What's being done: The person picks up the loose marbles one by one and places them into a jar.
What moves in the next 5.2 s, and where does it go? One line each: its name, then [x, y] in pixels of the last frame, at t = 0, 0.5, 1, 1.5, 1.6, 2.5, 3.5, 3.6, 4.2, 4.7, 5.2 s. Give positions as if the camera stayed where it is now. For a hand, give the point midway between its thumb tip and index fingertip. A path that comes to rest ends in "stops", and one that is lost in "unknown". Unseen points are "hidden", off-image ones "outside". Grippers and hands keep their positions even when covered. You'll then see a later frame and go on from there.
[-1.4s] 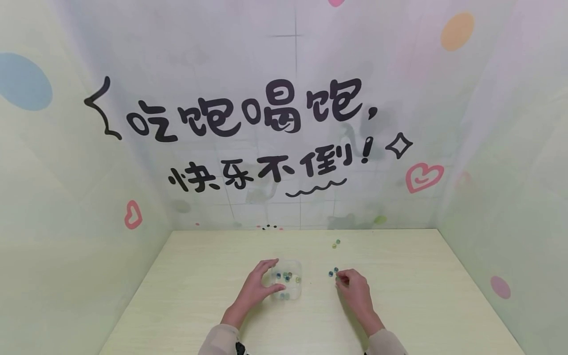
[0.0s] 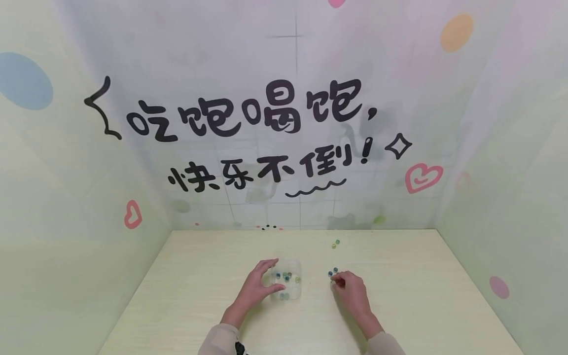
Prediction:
pale clear marble: [333, 282] [327, 279] [319, 275] [311, 274] [309, 274] [299, 276] hidden hidden hidden hidden hidden
right hand: [325, 282] [319, 279] [312, 276] [303, 274] [302, 274] [292, 275] [295, 275] [296, 275] [302, 275] [307, 274] [312, 274]

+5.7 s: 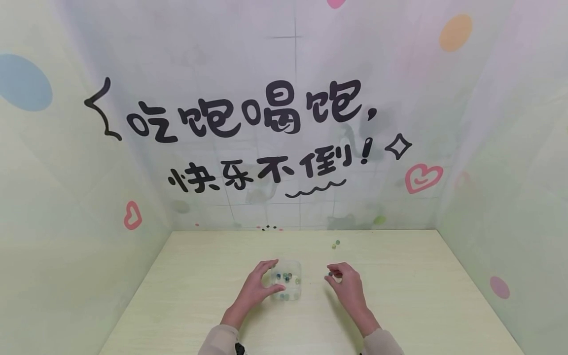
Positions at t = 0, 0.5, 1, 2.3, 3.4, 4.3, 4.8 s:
right hand: [319, 272] [326, 271] [329, 272] [331, 275] [330, 277] [331, 280] [322, 278]

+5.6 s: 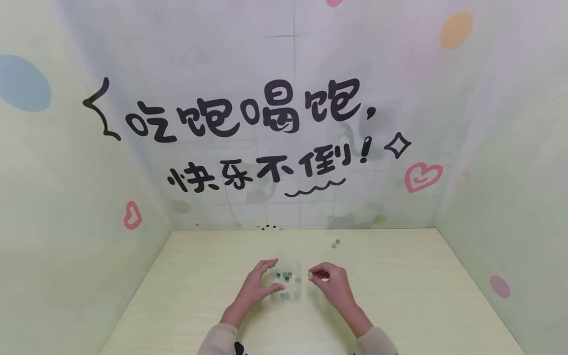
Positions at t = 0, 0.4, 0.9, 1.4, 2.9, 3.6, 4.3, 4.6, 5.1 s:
green glass marble: [311, 275] [302, 277] [296, 276] hidden hidden hidden hidden hidden hidden
right hand: [301, 274] [293, 276] [286, 276] [291, 274] [318, 272] [331, 263] stops

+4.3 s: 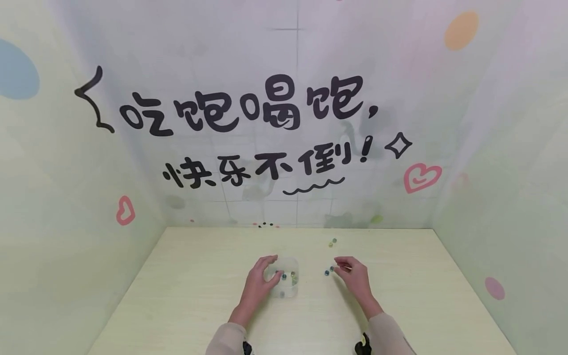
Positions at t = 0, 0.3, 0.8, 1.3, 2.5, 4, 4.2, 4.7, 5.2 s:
blue-green glass marble: [332, 268] [332, 268] [332, 268] [332, 267] [332, 267] [315, 265] [310, 267] [301, 268] [297, 270]
right hand: [327, 264] [327, 265] [326, 266] [325, 266] [325, 266] [306, 265] [301, 266] [293, 268] [289, 271]

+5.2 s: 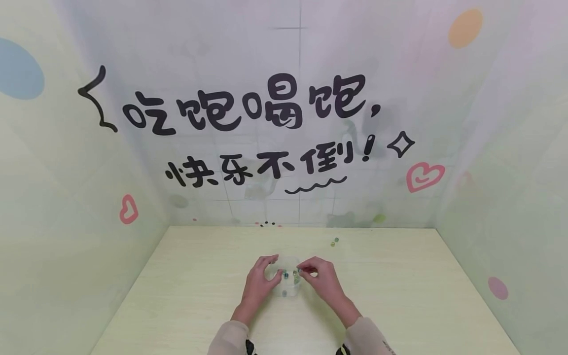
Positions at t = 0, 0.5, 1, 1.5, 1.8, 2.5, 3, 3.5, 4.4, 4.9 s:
right hand: [291, 270] [293, 269] [300, 268] [309, 266] [316, 265] [322, 268] stops

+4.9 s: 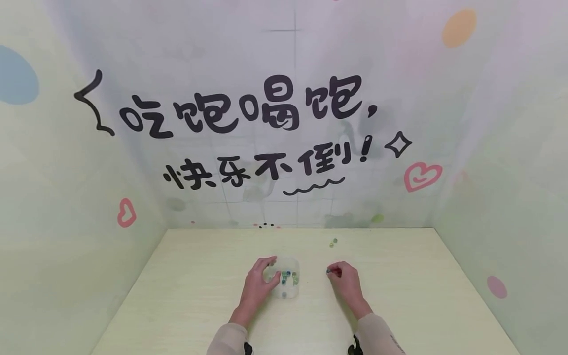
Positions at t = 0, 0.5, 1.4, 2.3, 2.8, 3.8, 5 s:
dark blue glass marble: [329, 271] [322, 267] [298, 268] [292, 274] hidden hidden hidden
right hand: [321, 271] [314, 267] [290, 268] [291, 268] [299, 266] [327, 249] [323, 249]

